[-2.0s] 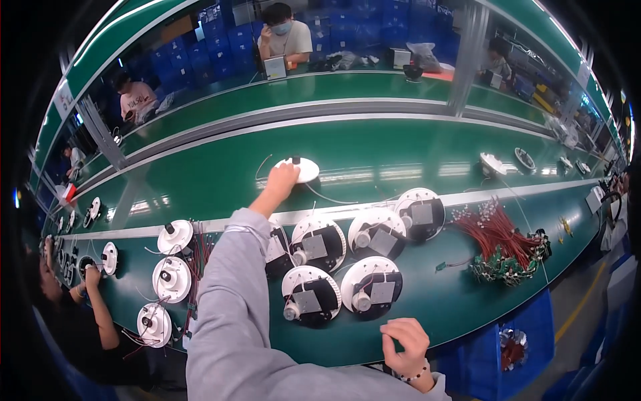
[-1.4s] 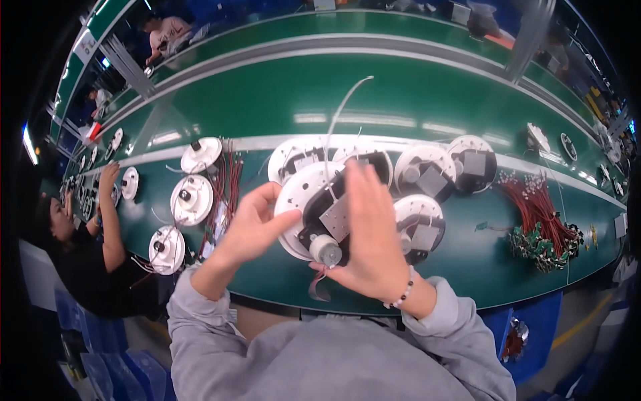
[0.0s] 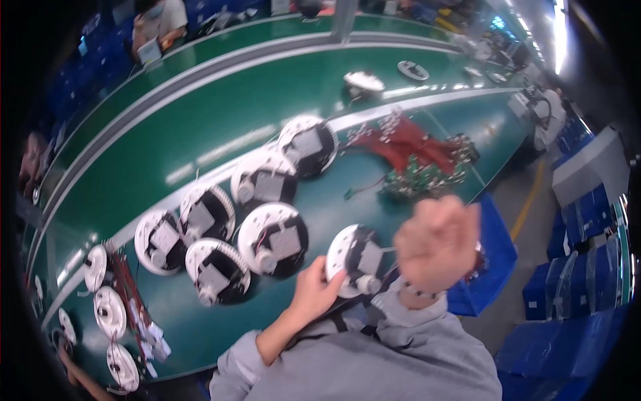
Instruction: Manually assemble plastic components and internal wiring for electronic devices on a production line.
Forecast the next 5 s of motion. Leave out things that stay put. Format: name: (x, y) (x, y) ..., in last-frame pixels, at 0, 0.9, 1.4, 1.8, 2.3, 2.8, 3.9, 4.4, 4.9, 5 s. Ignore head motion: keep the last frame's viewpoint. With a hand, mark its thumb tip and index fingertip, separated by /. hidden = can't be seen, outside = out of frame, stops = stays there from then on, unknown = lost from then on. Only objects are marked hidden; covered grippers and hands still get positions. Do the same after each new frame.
white round housing with motor and wires: (356, 261) (365, 253) (342, 261) (345, 269) (350, 267) (345, 264) (349, 259) (349, 260) (351, 263) (352, 264)
left hand: (342, 274)/(334, 262) (367, 253)/(370, 260) (314, 277)/(305, 258) (319, 269)/(315, 268) (334, 263)/(328, 282) (326, 253)/(331, 273) (316, 268)/(315, 267) (313, 273)/(306, 272) (335, 263)/(338, 253) (334, 263)/(338, 254)
right hand: (478, 205)/(433, 229) (368, 251)/(360, 242) (363, 246)/(361, 238) (353, 258)/(354, 256) (360, 258)/(362, 256) (345, 256)/(346, 253) (351, 239)/(352, 237) (345, 247)/(342, 243) (348, 255)/(343, 250) (354, 255)/(348, 250)

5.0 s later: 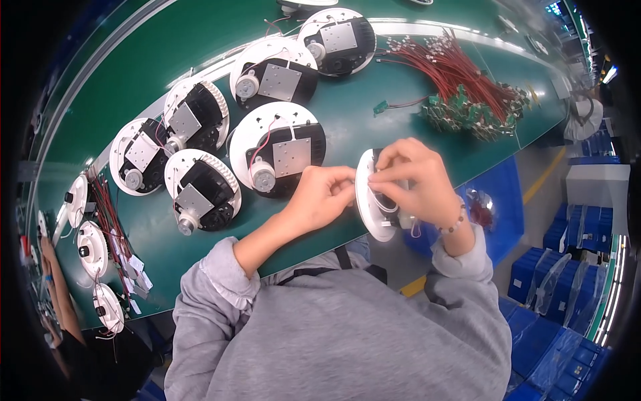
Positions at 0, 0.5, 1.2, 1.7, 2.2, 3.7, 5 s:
white round housing with motor and wires: (379, 195) (387, 203) (410, 160) (361, 138) stops
white round housing with motor and wires: (307, 4) (307, 4) (307, 4) (307, 4) (307, 4) (137, 200) (206, 306)
left hand: (355, 188)/(361, 178) (353, 200)/(353, 194) (297, 105)/(296, 104) (316, 54)/(311, 52) outside (171, 187)/(168, 177) (239, 285)/(195, 248)
right hand: (383, 185)/(379, 177) (374, 161)/(372, 165) (401, 101)/(398, 113) (377, 85)/(379, 87) (410, 107)/(408, 105) (166, 202)/(147, 174) (199, 272)/(228, 275)

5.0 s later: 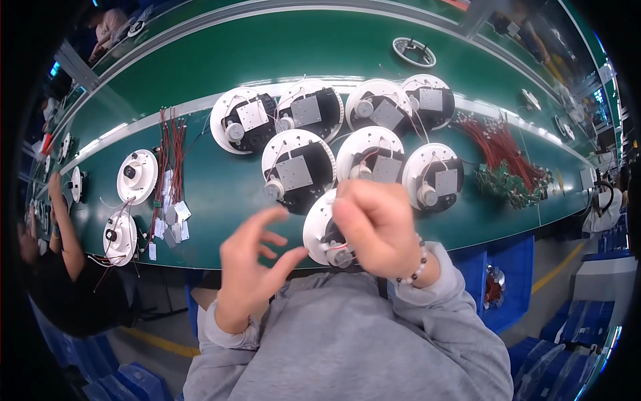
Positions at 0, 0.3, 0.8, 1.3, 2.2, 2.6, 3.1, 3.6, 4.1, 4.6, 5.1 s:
white round housing with motor and wires: (333, 229) (347, 206) (354, 207) (342, 225) (337, 228) (337, 227) (337, 227) (336, 229) (335, 225) (334, 254) (327, 252)
left hand: (310, 255)/(284, 207) (359, 240)/(345, 180) (318, 205)/(318, 190) (316, 227)/(312, 215) (315, 227)/(312, 216) (315, 227)/(313, 217) (316, 226)/(314, 215) (317, 228)/(315, 217) (309, 214)/(316, 206) (325, 231)/(325, 221) (297, 215)/(290, 220)
right hand: (330, 203)/(346, 220) (342, 204)/(333, 199) (344, 214)/(343, 202) (369, 213)/(369, 207) (358, 200)/(357, 196) (351, 210)/(351, 205) (355, 213)/(352, 207) (350, 216)/(345, 210) (344, 207)/(342, 202) (336, 231)/(336, 225) (333, 216)/(327, 207)

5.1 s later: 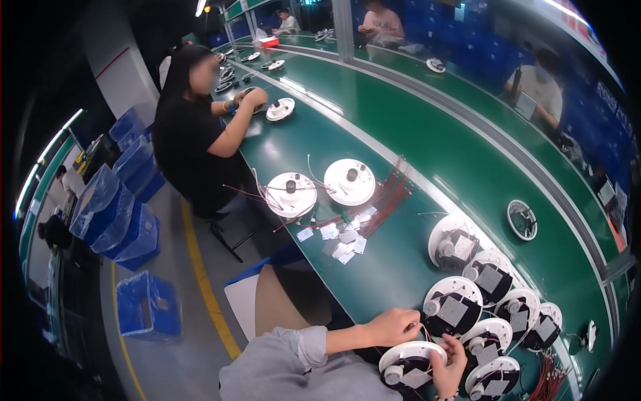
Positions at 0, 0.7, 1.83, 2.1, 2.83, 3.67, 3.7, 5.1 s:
white round housing with motor and wires: (412, 364) (407, 372) (408, 246) (402, 245) stops
white round housing with motor and wires: (591, 336) (591, 336) (591, 336) (591, 336) (591, 336) (585, 301) (590, 304) (422, 387)
left hand: (420, 327)/(413, 325) (418, 342)/(415, 335) (385, 219)/(386, 221) (357, 221)/(352, 213) (352, 202)/(354, 194) (403, 229)/(404, 211) (415, 230)/(416, 212) (440, 360)/(455, 356)
right hand: (438, 349)/(440, 340) (423, 360)/(421, 360) outside outside outside (576, 303)/(576, 305) (579, 299)/(579, 302) (426, 380)/(458, 364)

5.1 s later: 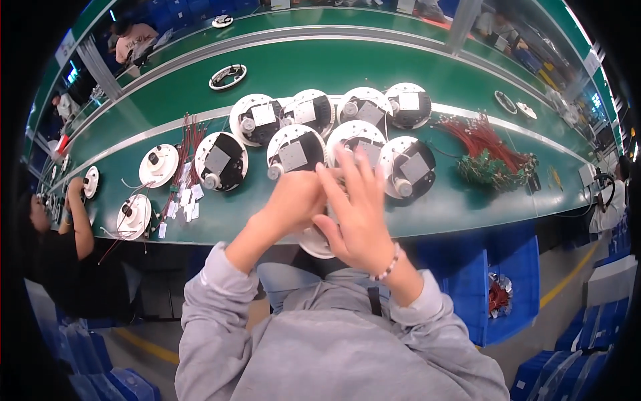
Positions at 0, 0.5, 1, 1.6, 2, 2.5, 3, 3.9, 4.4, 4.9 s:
white round housing with motor and wires: (325, 221) (335, 213) (327, 183) (306, 151) (302, 154) (297, 178) (305, 182) (306, 180) (307, 176) (312, 183)
left hand: (327, 194)/(335, 180) (341, 169)/(352, 169) (299, 180)/(306, 156) (329, 181)/(327, 153) (321, 161)/(332, 177) (292, 201)/(288, 189) (292, 196)/(296, 189) (296, 192)/(304, 196) (293, 191)/(298, 189) (295, 192)/(301, 188)
right hand: (322, 214)/(325, 172) (349, 199)/(342, 184) (321, 233)/(317, 229) (305, 121)/(288, 114) (315, 157)/(299, 138) (323, 178)/(317, 168) (320, 190)/(320, 186) (309, 199)/(299, 184) (328, 165)/(322, 165) (321, 179)/(330, 179)

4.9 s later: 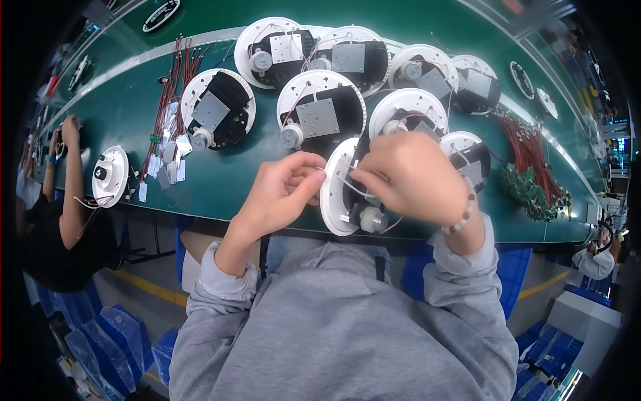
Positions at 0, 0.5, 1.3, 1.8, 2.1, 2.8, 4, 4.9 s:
white round housing with motor and wires: (353, 186) (351, 186) (349, 185) (356, 196) (354, 195) (325, 217) (261, 160) (261, 160)
white round housing with motor and wires: (547, 103) (547, 103) (547, 103) (547, 103) (547, 103) (547, 103) (516, 76) (542, 37)
left hand: (319, 174)/(326, 167) (322, 175)/(328, 165) (328, 174)/(337, 155) (345, 180)/(351, 169) (335, 181)/(342, 171) (202, 181)/(200, 180) (174, 193)/(179, 189) (372, 225)/(382, 147)
right hand: (363, 174)/(374, 175) (363, 183)/(368, 183) (348, 173)/(359, 174) (359, 189)/(365, 189) (372, 161)/(355, 154) (320, 187)/(313, 177) (512, 81)/(513, 81) (515, 77)/(533, 62)

